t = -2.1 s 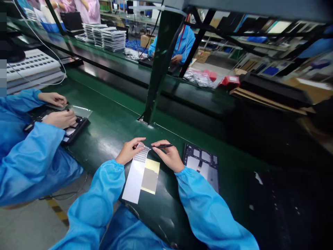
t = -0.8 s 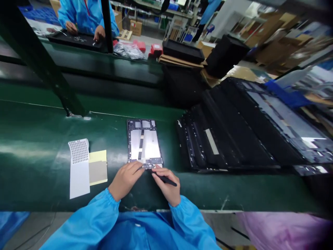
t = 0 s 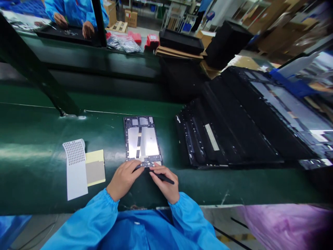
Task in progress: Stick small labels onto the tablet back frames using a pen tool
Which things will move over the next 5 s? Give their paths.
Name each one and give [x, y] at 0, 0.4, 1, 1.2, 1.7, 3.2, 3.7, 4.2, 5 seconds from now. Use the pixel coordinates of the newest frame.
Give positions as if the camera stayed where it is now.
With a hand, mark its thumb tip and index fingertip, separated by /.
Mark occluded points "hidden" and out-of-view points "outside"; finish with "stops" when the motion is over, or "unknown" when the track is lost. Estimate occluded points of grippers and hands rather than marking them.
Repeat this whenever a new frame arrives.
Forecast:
black pen-like tweezers: [162, 177] [162, 177] [161, 182] [161, 181] [161, 184] hidden hidden outside [186, 161]
black and silver tablet back frame: [142, 142] [142, 142] [142, 142] [142, 142] [141, 141] [133, 111] [134, 100] [129, 90] [129, 90]
black and silver tablet back frame: [285, 111] [285, 111] [285, 111] [285, 111] [285, 111] [285, 111] [285, 111] [285, 111] [150, 156]
left hand: [139, 171]/[143, 168] [140, 170]/[144, 168] [141, 173]/[145, 168] [140, 172]/[144, 169] [140, 172]/[144, 168] [121, 166]/[123, 158] [123, 163]/[126, 157] [198, 162]/[202, 149] [128, 184]/[123, 162]
right hand: [152, 172]/[155, 175] [152, 173]/[154, 175] [152, 178]/[151, 178] [152, 177]/[151, 176] [152, 178]/[150, 177] [110, 118]/[114, 119] [139, 110]/[138, 106] outside unknown

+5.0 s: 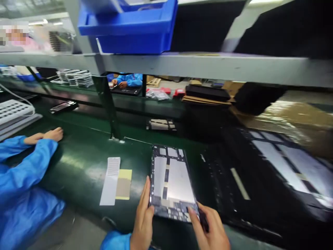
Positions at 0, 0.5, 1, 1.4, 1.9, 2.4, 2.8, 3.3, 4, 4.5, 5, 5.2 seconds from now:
black pen-like tweezers: [204, 192] [148, 181] [132, 167] [131, 167] [164, 184] [165, 189] [164, 189] [163, 179] [132, 169] [163, 180] [172, 190] [172, 190]
black and silver tablet back frame: [172, 183] [159, 174] stops
left hand: [150, 202]/[149, 180] [124, 189]/[126, 183] [123, 190]/[127, 185] [124, 189]/[127, 185] [148, 203]/[146, 193] [148, 198]/[149, 195] [148, 197]/[149, 194] [134, 194]/[135, 187] [125, 191]/[126, 187] [132, 194]/[132, 187] [149, 198]/[146, 183] [150, 198]/[146, 183]

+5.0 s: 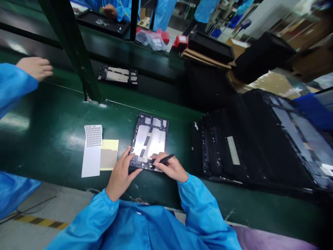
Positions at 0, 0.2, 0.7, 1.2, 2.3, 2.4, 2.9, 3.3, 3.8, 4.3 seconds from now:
black pen-like tweezers: [164, 160] [164, 160] [174, 153] [121, 123] [157, 146] [168, 155] [177, 168] stops
white sheet of small labels: [92, 151] [92, 151] [92, 151] [93, 161] [89, 158] [94, 152] stops
black and silver tablet back frame: [149, 142] [149, 142] [147, 143] [147, 143] [147, 143] [147, 143] [153, 137] stops
left hand: [138, 167]/[135, 154] [139, 167]/[135, 154] [122, 163]/[123, 153] [96, 133]/[97, 128] [98, 144]/[98, 136] [112, 159]/[115, 155] [148, 162]/[151, 160] [148, 162]/[152, 160] [148, 162]/[152, 160] [150, 164]/[155, 162]
right hand: [155, 164]/[155, 165] [155, 164]/[154, 165] [164, 155]/[163, 156] [109, 129]/[114, 128] [146, 147]/[148, 145] [159, 155]/[161, 154] [167, 163]/[166, 166] [166, 163]/[165, 167] stops

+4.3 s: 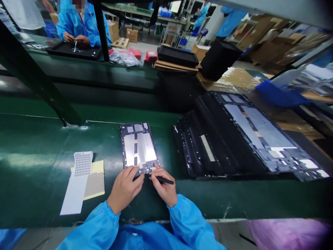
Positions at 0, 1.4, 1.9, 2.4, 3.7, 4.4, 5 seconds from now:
black pen-like tweezers: [162, 179] hidden [324, 161] [234, 208] [99, 162] [145, 167] [138, 169]
black and silver tablet back frame: [139, 149] [96, 104] stops
black and silver tablet back frame: [252, 130] [252, 130] [259, 129] [181, 161] [130, 161] [130, 156] [131, 156]
left hand: [139, 179]/[143, 175] [118, 181]/[119, 180] [246, 164]/[240, 134] [159, 217]/[148, 185] [97, 190]/[100, 183] [119, 185]/[120, 181] [118, 185]/[121, 179]
right hand: [153, 176]/[151, 179] [110, 154]/[105, 145] [320, 147]/[284, 155] [217, 198]/[212, 182] [89, 169]/[96, 166] [137, 173]/[138, 171] [130, 174]/[132, 173]

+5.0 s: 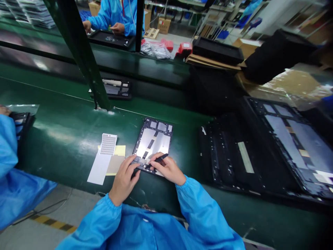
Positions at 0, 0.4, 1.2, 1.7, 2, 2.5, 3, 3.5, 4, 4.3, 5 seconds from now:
black pen-like tweezers: [159, 160] [159, 160] [134, 148] [123, 144] [125, 145] [153, 154] [125, 145] [148, 149] [167, 163] [166, 163] [167, 166]
left hand: [137, 170]/[140, 165] [137, 170]/[140, 165] [117, 170]/[120, 164] [116, 170]/[120, 165] [116, 169]/[120, 165] [126, 167]/[128, 162] [119, 169]/[122, 164] [120, 169]/[122, 164] [141, 170]/[138, 157] stops
right hand: [151, 162]/[151, 162] [150, 163]/[150, 163] [126, 153]/[127, 153] [115, 151]/[118, 149] [118, 151]/[121, 149] [143, 158]/[143, 156] [119, 150]/[120, 150] [139, 154]/[140, 153] [160, 166]/[159, 166] [159, 167]/[158, 167] [159, 169]/[158, 168]

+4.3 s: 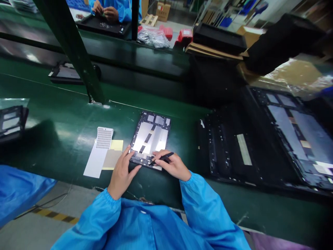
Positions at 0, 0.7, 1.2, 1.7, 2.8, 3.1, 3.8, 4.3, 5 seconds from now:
black pen-like tweezers: [163, 157] [164, 160] [167, 165] [167, 164] [141, 133] [120, 123] [139, 130] [175, 170] [173, 175]
white sheet of small labels: [99, 152] [99, 152] [99, 152] [99, 152] [99, 152] [104, 158] [102, 156] stops
black and silver tablet back frame: [150, 139] [150, 139] [150, 139] [150, 139] [140, 140] [140, 140] [140, 140] [152, 137] [156, 135]
left hand: [138, 165]/[134, 151] [138, 165]/[135, 151] [137, 165]/[135, 151] [137, 165]/[135, 151] [100, 137]/[98, 126] [106, 132]/[107, 122] [102, 134]/[99, 123] [144, 161]/[145, 160] [145, 161]/[149, 158]
right hand: [156, 161]/[155, 161] [156, 163]/[155, 162] [158, 166]/[157, 166] [158, 165]/[157, 166] [134, 138]/[134, 137] [111, 127]/[112, 126] [129, 133]/[130, 132] [166, 167]/[167, 167] [164, 170]/[164, 170]

